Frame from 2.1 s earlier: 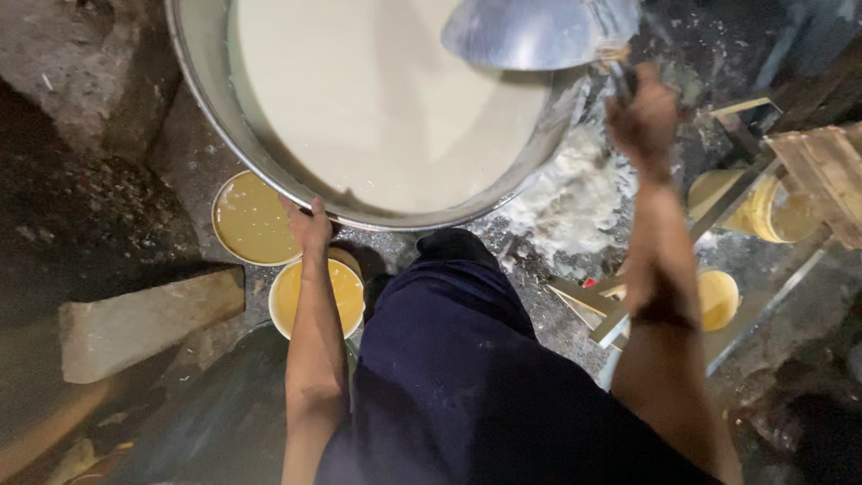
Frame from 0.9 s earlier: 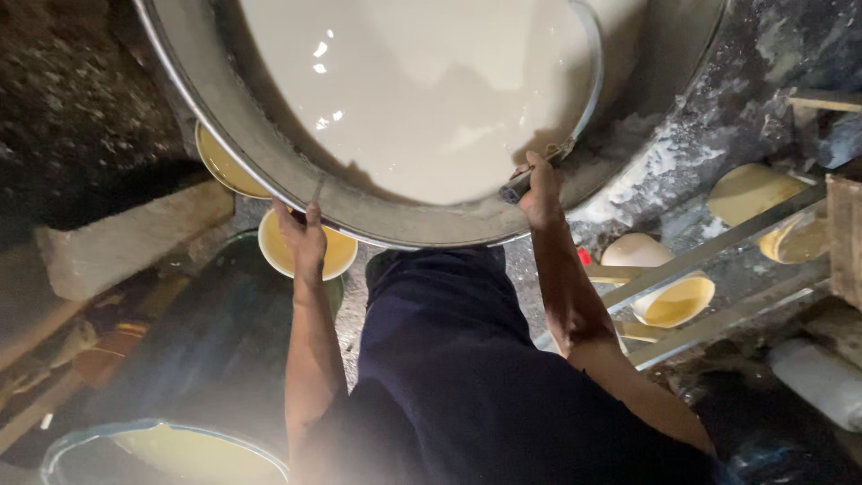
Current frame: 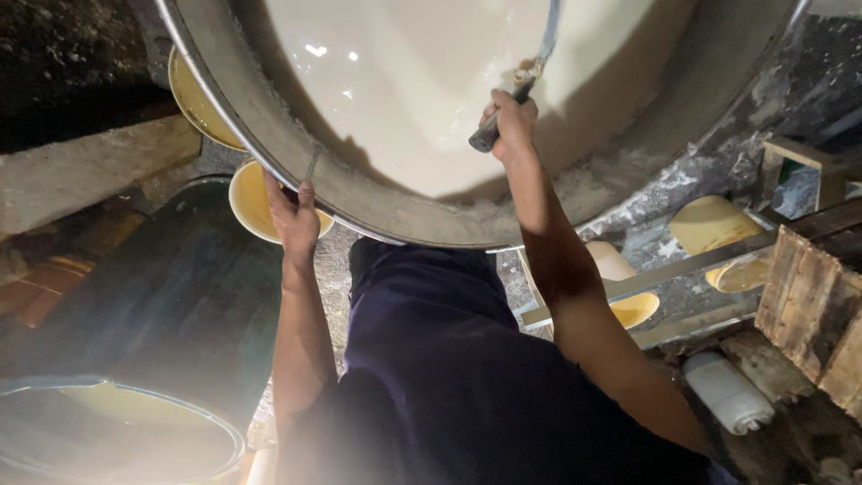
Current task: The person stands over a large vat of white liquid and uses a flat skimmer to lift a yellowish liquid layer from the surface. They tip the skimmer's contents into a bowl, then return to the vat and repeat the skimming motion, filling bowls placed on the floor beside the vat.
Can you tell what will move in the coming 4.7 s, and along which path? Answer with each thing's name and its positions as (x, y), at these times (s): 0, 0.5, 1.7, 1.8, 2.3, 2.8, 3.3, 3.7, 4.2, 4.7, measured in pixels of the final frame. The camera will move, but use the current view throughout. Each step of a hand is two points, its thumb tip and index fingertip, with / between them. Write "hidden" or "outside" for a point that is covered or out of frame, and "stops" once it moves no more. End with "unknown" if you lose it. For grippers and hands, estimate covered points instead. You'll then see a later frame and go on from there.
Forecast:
round metal scoop pan with handle: (544, 34) (471, 15) (392, 92) (403, 100) (474, 143) (539, 170) (623, 225) (688, 294) (307, 76) (239, 128)
left hand: (307, 182)/(267, 156) (307, 179)/(266, 152) (313, 154)/(268, 116) (314, 150)/(269, 111) (315, 135)/(268, 99) (313, 122)/(262, 88) (309, 117)/(262, 85) (309, 115)/(260, 83) (322, 222)/(302, 206) (331, 286)/(321, 282)
right hand: (492, 83)/(498, 92) (436, 50)/(455, 43) (432, 147)/(443, 123) (444, 153)/(451, 131) (507, 190)/(516, 167) (576, 203)/(585, 186) (679, 258)/(691, 268) (736, 343)/(742, 350) (397, 216)/(406, 218) (358, 221)/(370, 223)

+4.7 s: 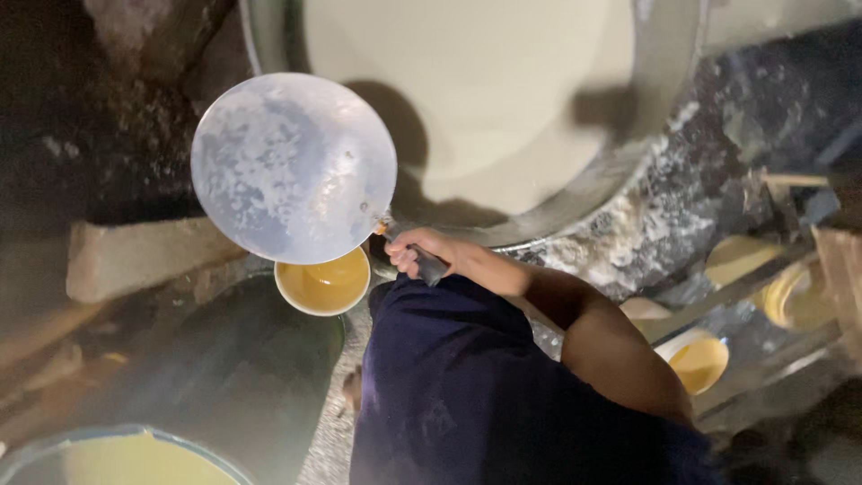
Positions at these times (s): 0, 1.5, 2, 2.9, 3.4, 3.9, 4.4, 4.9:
round metal scoop pan with handle: (295, 168) outside (26, 440) (223, 456) (175, 388) (331, 130) (440, 49) (445, 14)
left hand: (367, 348)/(356, 348) outside/(315, 470) outside outside outside (307, 411)/(318, 413) (324, 300)/(323, 308) (326, 275)/(317, 273)
right hand: (392, 245)/(402, 247) (198, 265)/(197, 263) (134, 402)/(119, 394) (272, 431)/(272, 422) (273, 391)/(275, 382) (433, 191)/(439, 190) (461, 142)/(467, 145) (438, 101)/(443, 96)

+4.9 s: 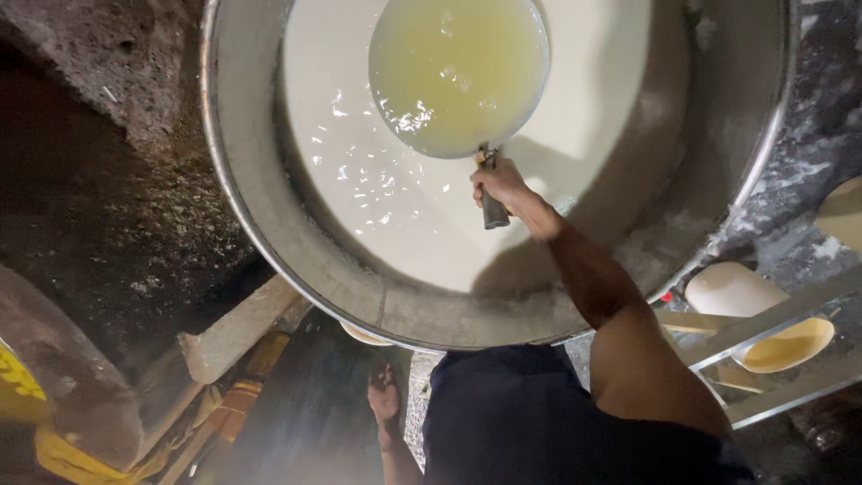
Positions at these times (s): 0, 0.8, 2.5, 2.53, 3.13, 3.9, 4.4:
round metal scoop pan with handle: (459, 70) (520, 70) outside outside (317, 461) outside (302, 335)
left hand: (389, 357)/(381, 350) (390, 340)/(379, 329) outside outside outside outside unknown
right hand: (468, 176)/(473, 165) (512, 167)/(518, 158) outside outside (344, 448)/(344, 446) outside (409, 356)/(420, 357)

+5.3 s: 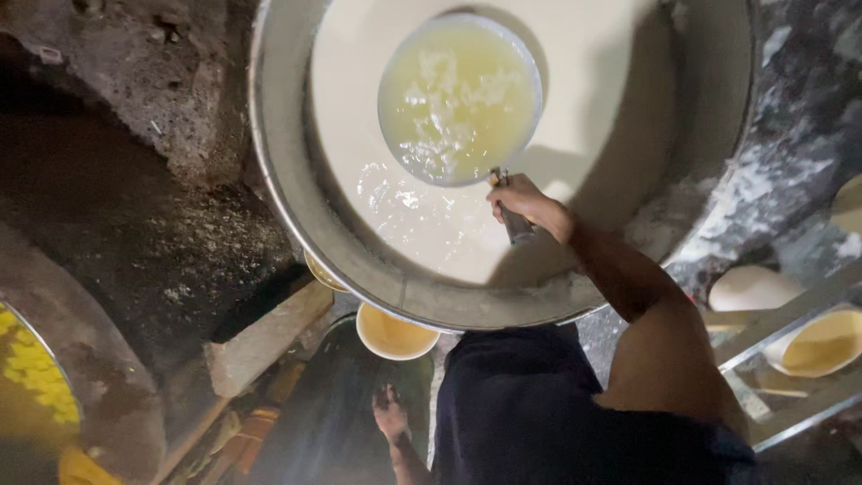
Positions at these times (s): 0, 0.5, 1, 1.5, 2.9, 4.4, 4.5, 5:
round metal scoop pan with handle: (459, 101) (461, 83) (514, 85) (687, 88) (434, 174) (618, 141) (626, 137) (582, 180)
left hand: (391, 371)/(380, 370) (402, 363)/(388, 360) (407, 356)/(393, 352) (403, 356)/(400, 348) (418, 374)/(425, 379) (407, 361)/(413, 367) (406, 362)/(412, 366) (414, 372)/(419, 377)
right hand: (484, 196)/(488, 194) (463, 159)/(467, 159) (496, 152)/(502, 151) (654, 151)/(681, 142) (490, 216)/(501, 187) (679, 209)/(704, 185) (655, 201)/(688, 178) (595, 238)/(614, 223)

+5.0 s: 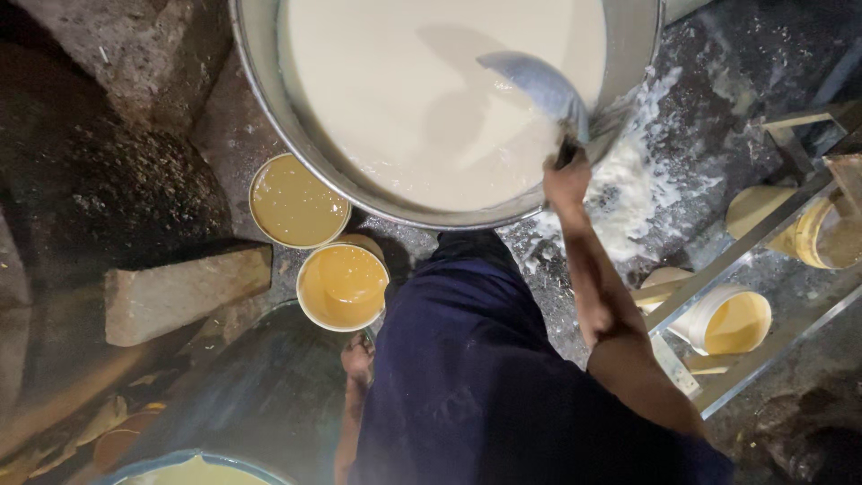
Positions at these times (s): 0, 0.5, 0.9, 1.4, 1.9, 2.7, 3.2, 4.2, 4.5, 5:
round metal scoop pan with handle: (539, 89) (446, 111) (369, 72) outside (405, 42) (358, 102) (411, 149) (539, 163) (562, 160) (681, 152)
left hand: (360, 317)/(365, 323) (354, 298)/(357, 301) (367, 321)/(372, 321) (377, 333)/(381, 337) (373, 339)/(378, 341) (373, 333)/(380, 338) (364, 323)/(369, 330) (368, 301)/(367, 306) (369, 298)/(367, 303) (374, 294)/(374, 300)
right hand: (550, 149)/(565, 134) (472, 185)/(480, 161) (427, 144)/(437, 130) outside unknown

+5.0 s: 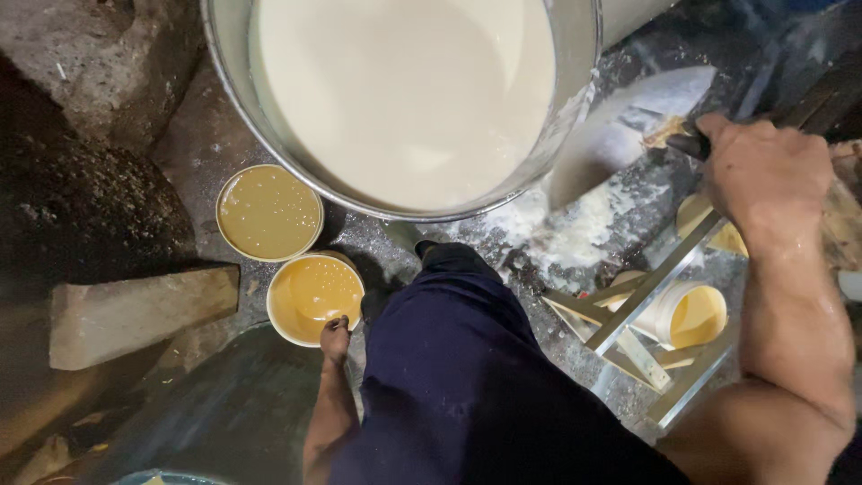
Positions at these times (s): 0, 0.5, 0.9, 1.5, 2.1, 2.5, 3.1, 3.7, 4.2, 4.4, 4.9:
round metal scoop pan with handle: (625, 132) (408, 63) (174, 130) (260, 187) (271, 216) (267, 226) (311, 300) (477, 286) (646, 182) (685, 139) (604, 215)
left hand: (347, 301)/(347, 309) (303, 303)/(302, 307) (206, 388)/(163, 396) (212, 449)/outside (242, 467)/outside (234, 466)/outside (214, 436)/(141, 471) (200, 422)/(133, 461) (266, 431)/(229, 452) (366, 404)/(339, 416) (432, 418)/(426, 431)
right hand: (717, 141)/(713, 138) (511, 160)/(511, 126) (283, 248)/(288, 242) (292, 233)/(297, 229) (301, 256)/(302, 247) (305, 264)/(302, 254) (360, 349)/(365, 352) (515, 350)/(519, 355) (624, 247)/(624, 249) (646, 195)/(644, 194) (582, 259)/(583, 262)

